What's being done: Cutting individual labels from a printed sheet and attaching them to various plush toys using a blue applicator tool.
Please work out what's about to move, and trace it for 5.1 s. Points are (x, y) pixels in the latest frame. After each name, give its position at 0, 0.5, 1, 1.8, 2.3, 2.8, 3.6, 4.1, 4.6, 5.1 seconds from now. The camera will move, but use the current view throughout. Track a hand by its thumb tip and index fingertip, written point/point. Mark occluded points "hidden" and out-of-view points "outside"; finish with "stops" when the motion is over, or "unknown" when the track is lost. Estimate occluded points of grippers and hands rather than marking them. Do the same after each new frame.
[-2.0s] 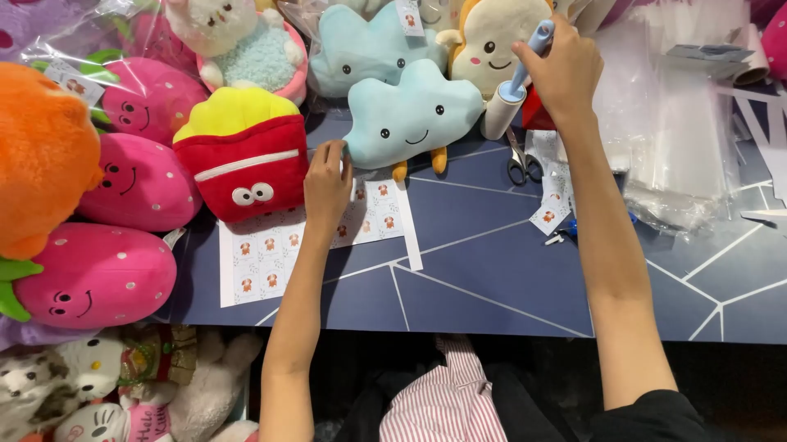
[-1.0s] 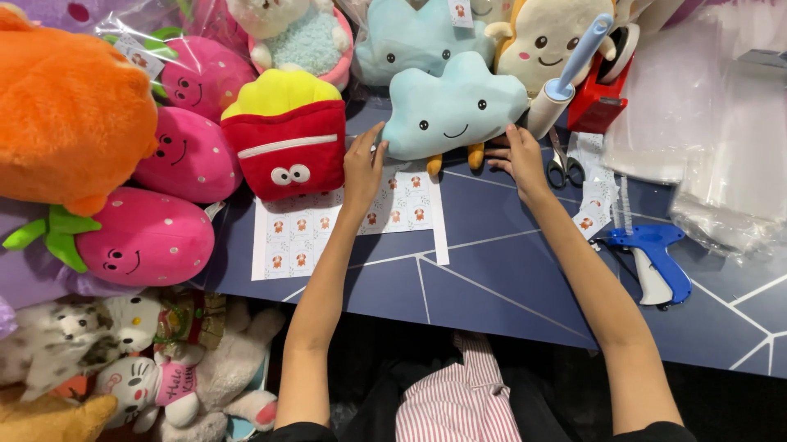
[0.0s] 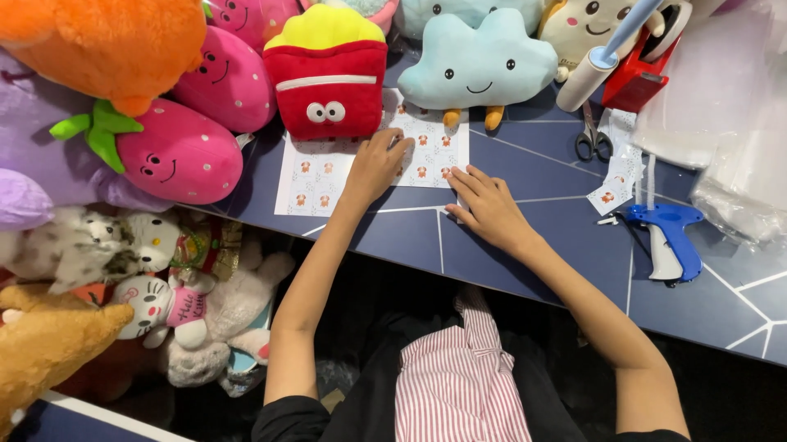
printed label sheet: (384, 160) (396, 170) (430, 187) (451, 200) (466, 184) (506, 64) (512, 42) (526, 33) (503, 29) (512, 15)
black-handled scissors: (592, 135) (592, 135) (592, 135) (592, 135) (592, 135) (592, 135) (592, 135) (592, 135) (586, 149) (607, 143)
left hand: (401, 155)/(409, 143) (401, 140)/(406, 124) (421, 152)/(414, 123) (432, 174)/(416, 138) (436, 157)/(417, 135) (494, 160)/(492, 163) (414, 114)/(407, 96) (432, 117)/(432, 112) (425, 114)/(424, 112) (429, 118)/(426, 116)
right hand: (446, 207)/(446, 176) (466, 229)/(466, 207) (492, 203)/(496, 179) (509, 195)/(547, 132) (534, 185)/(530, 172) (588, 101)/(591, 83) (614, 58)/(620, 38) (645, 27)/outside (596, 145)/(604, 149) (611, 149)/(623, 154)

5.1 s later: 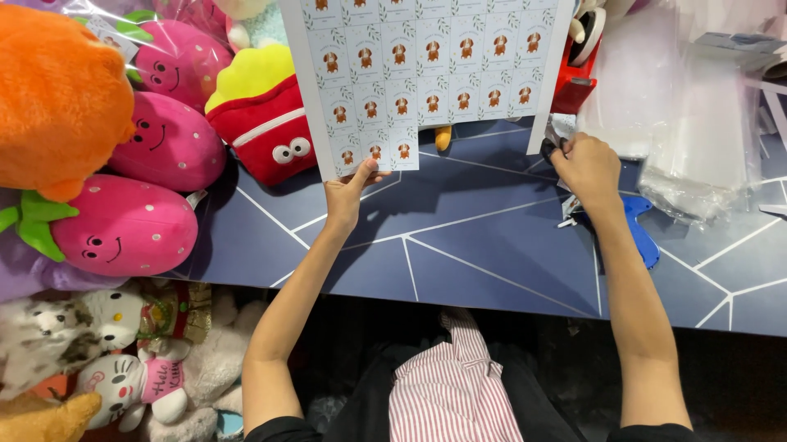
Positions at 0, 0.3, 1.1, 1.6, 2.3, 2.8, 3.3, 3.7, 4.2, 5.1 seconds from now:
printed label sheet: (428, 59) (427, 58) (416, 64) (390, 55) (380, 57) (375, 60) (368, 61) (368, 61) (378, 67) (374, 59)
black-handled scissors: (552, 147) (588, 124) (457, 206) (448, 206) (411, 206) (401, 193) (400, 194) (399, 194) (401, 189) (401, 187)
left hand: (374, 155)/(372, 153) (376, 160)/(365, 144) (374, 154)/(370, 149) (358, 149)/(353, 145) (357, 154)/(353, 150) (364, 153)/(358, 149) (364, 152)/(357, 149) (365, 151)/(358, 149) stops
right hand: (557, 153)/(569, 155) (596, 143)/(592, 146) (446, 232)/(460, 216) (440, 227)/(451, 223) (402, 226)/(413, 222) (389, 210)/(397, 209) (389, 210)/(399, 207) (390, 210)/(399, 209) (390, 200)/(401, 214) (390, 198)/(400, 212)

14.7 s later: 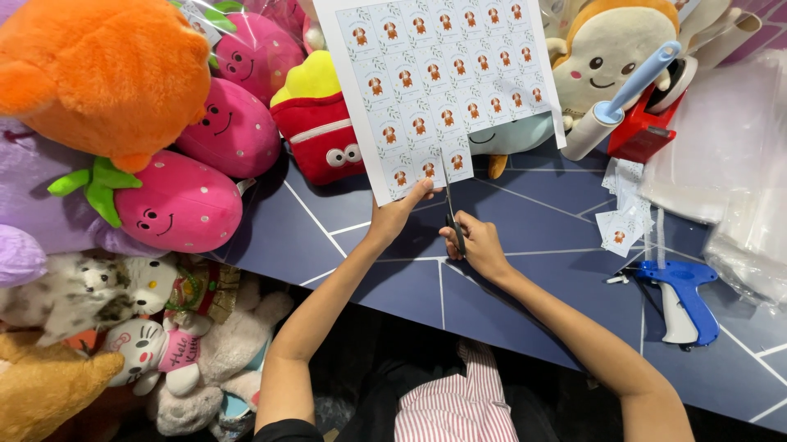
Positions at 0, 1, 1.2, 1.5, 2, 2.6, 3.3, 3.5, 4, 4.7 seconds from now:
printed label sheet: (443, 81) (442, 85) (451, 91) (456, 94) (458, 94) (457, 92) (456, 91) (456, 92) (432, 83) (465, 106)
black-handled scissors: (451, 212) (451, 212) (456, 209) (458, 208) (458, 208) (459, 207) (459, 208) (457, 209) (495, 231) (599, 212)
left hand: (435, 177)/(430, 170) (436, 179)/(433, 173) (443, 186)/(438, 179) (444, 189)/(439, 181) (445, 189)/(440, 181) (444, 190)/(442, 184) (442, 187)/(436, 180) (444, 187)/(437, 177) (399, 165)/(403, 160) (388, 160)/(393, 151)
right hand: (438, 227)/(451, 242) (438, 231)/(452, 242) (442, 227)/(452, 238) (443, 226)/(453, 237) (444, 227)/(454, 238) (443, 226)/(455, 240) (443, 224)/(456, 241) (443, 223)/(454, 238) (492, 253)/(500, 262) (582, 246)/(568, 243)

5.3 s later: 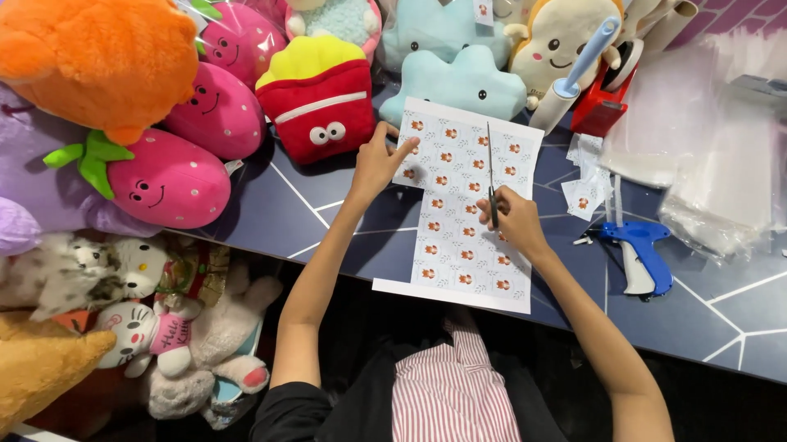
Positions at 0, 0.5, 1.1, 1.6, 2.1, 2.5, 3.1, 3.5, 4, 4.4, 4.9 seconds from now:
printed label sheet: (465, 203) (469, 198) (467, 124) (464, 117) (472, 113) (472, 114) (464, 112) (464, 119) (452, 118) (451, 124) (421, 37)
black-handled scissors: (492, 184) (493, 184) (491, 160) (457, 186) (451, 189) (452, 192) (452, 191) (454, 190) (457, 190) (475, 177) (465, 175)
left hand: (419, 140)/(399, 139) (413, 186)/(414, 168) (409, 123)/(407, 108) (409, 122)/(404, 108) (420, 131)/(422, 113) (419, 134)/(424, 116) (413, 128)/(392, 90) (387, 108)/(380, 111) (373, 124)/(370, 89) (374, 125)/(369, 113) (368, 95)/(358, 92)
right hand: (477, 201)/(488, 211) (474, 198)/(488, 206) (467, 181)/(481, 185) (453, 200)/(458, 217) (445, 206)/(451, 220) (446, 208)/(452, 220) (446, 208)/(453, 220) (449, 205)/(453, 219) (454, 204)/(458, 220) (470, 191)/(468, 208) (457, 198)/(459, 205)

